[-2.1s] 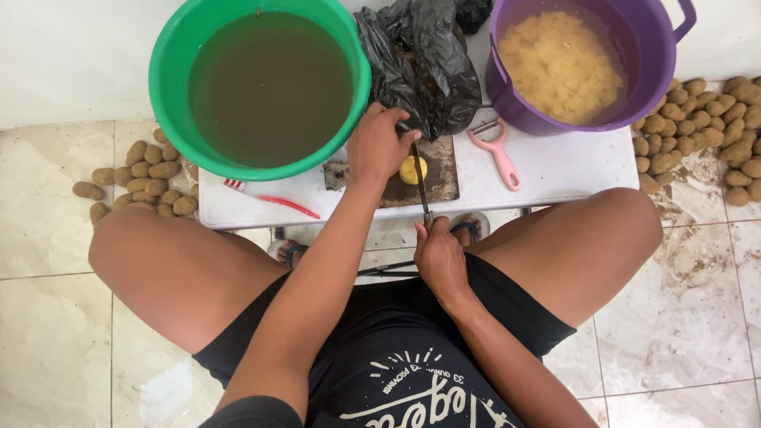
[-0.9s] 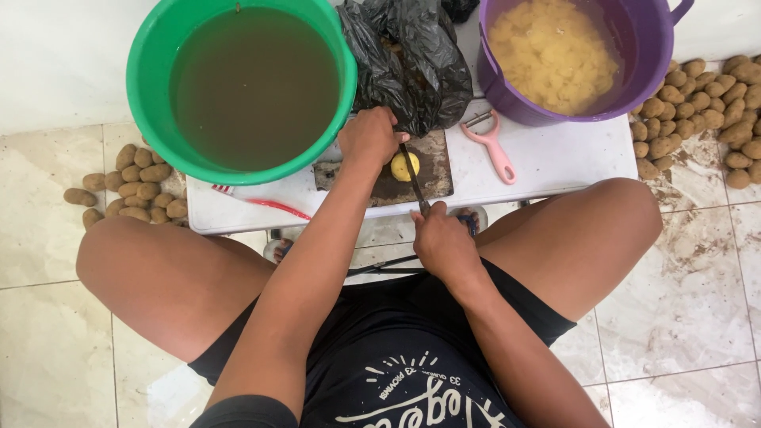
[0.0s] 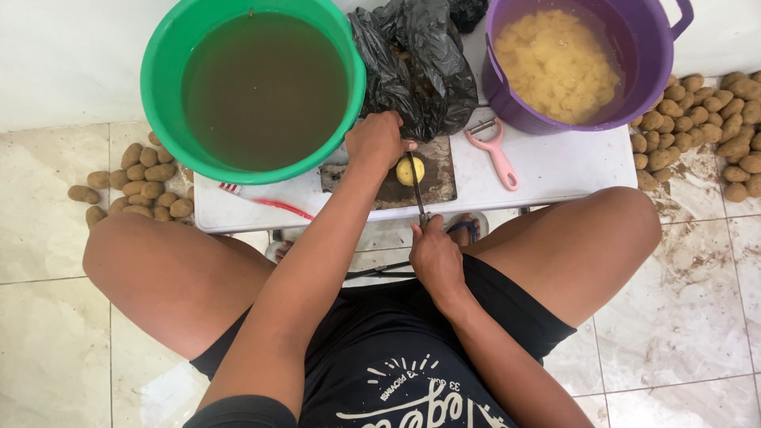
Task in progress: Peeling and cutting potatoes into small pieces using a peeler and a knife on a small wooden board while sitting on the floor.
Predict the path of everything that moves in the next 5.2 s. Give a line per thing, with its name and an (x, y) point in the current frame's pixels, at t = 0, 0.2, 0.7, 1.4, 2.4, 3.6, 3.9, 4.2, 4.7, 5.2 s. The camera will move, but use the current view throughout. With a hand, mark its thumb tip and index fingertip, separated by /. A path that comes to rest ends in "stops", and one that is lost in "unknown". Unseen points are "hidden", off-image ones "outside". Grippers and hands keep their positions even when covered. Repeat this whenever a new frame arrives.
kitchen knife with dark blade: (417, 194) (418, 194) (416, 197) (417, 193) (418, 198) (444, 241) (476, 230) (455, 224) (445, 206) (428, 207)
left hand: (412, 145)/(397, 126) (411, 145)/(395, 127) (408, 147)/(391, 133) (397, 137)/(392, 138) (402, 170)/(409, 171) (414, 165)/(406, 156) (399, 186)/(421, 168) (412, 183)/(410, 156) (402, 191)/(392, 161) (399, 183)/(397, 159)
right hand: (417, 225)/(437, 221) (417, 225)/(435, 225) (418, 225)/(436, 228) (417, 226)/(435, 225) (417, 226)/(438, 219) (452, 276)/(471, 286) (483, 256)/(489, 283) (462, 253)/(465, 272) (442, 240)/(456, 240) (428, 241)/(436, 243)

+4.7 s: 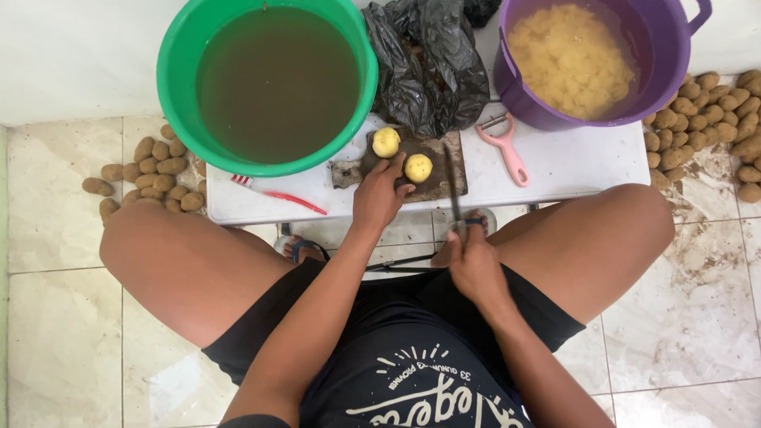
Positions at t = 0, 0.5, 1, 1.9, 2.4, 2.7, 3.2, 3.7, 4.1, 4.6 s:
kitchen knife with dark blade: (455, 201) (438, 202) (439, 198) (422, 192) (421, 190) (422, 190) (419, 187) (424, 188) stops
left hand: (413, 185)/(403, 156) (409, 178)/(408, 153) (411, 177)/(405, 157) (405, 177)/(402, 159) (407, 171)/(404, 155) (408, 171)/(405, 155) (414, 175)/(417, 152) (423, 151)/(420, 149) (429, 152)/(418, 146) (423, 149)/(416, 146)
right hand: (452, 235)/(466, 235) (437, 236)/(446, 238) (439, 233)/(449, 233) (428, 225)/(435, 237) (422, 224)/(435, 237) (420, 217)/(434, 231) (418, 218)/(433, 232) (425, 219)/(438, 232) stops

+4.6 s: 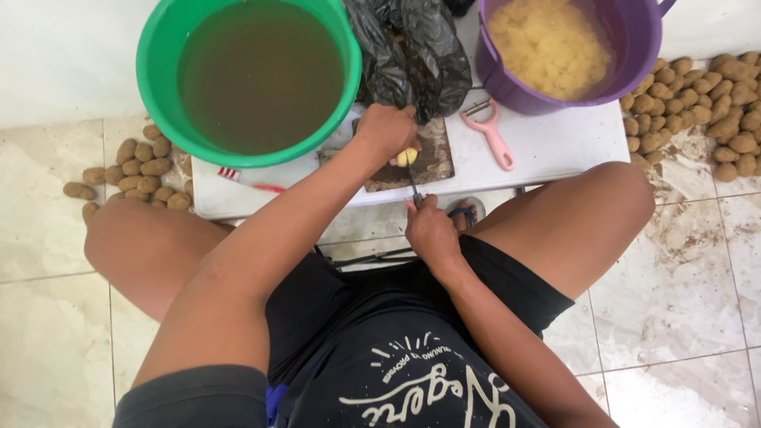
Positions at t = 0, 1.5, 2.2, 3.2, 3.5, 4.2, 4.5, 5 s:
kitchen knife with dark blade: (413, 177) (414, 173) (415, 181) (413, 185) (410, 185) (461, 171) (468, 168) (468, 168)
peeled yellow potato: (404, 155) (404, 155) (404, 155) (403, 153) (402, 152) (403, 154) (405, 149) (403, 137)
left hand: (408, 135)/(402, 133) (421, 143)/(405, 129) (421, 148)/(405, 131) (406, 165)/(390, 138) (398, 161)/(391, 139) (419, 172)/(406, 137) (416, 162)/(414, 142) (406, 132)/(408, 115)
right hand: (410, 203)/(426, 213) (413, 206)/(428, 213) (416, 214)/(429, 219) (417, 212)/(428, 216) (413, 213)/(421, 216) (461, 200)/(453, 204) (468, 195)/(457, 204) (468, 195)/(457, 201)

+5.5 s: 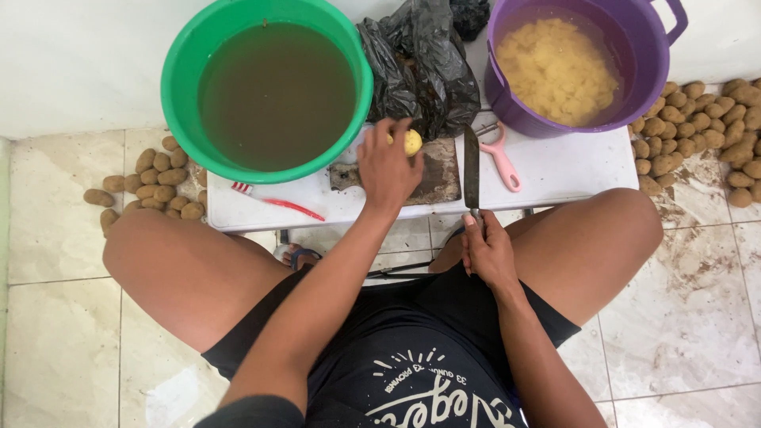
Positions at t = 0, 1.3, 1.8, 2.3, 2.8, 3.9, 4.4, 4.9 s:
kitchen knife with dark blade: (472, 188) (464, 186) (463, 187) (453, 187) (455, 186) (462, 193) (451, 187) (452, 188)
peeled yellow potato: (409, 141) (403, 142) stops
left hand: (419, 153)/(409, 121) (418, 145)/(407, 131) (419, 158)/(406, 123) (374, 174)/(360, 153) (400, 158)/(393, 141) (391, 180)/(387, 166) (396, 181)/(393, 167) (394, 195)/(416, 173)
right hand: (472, 215)/(463, 223) (462, 213)/(455, 223) (461, 214)/(454, 224) (451, 211)/(447, 219) (454, 211)/(450, 218) (459, 215)/(457, 220) (450, 220)/(449, 222) (448, 219)/(449, 222)

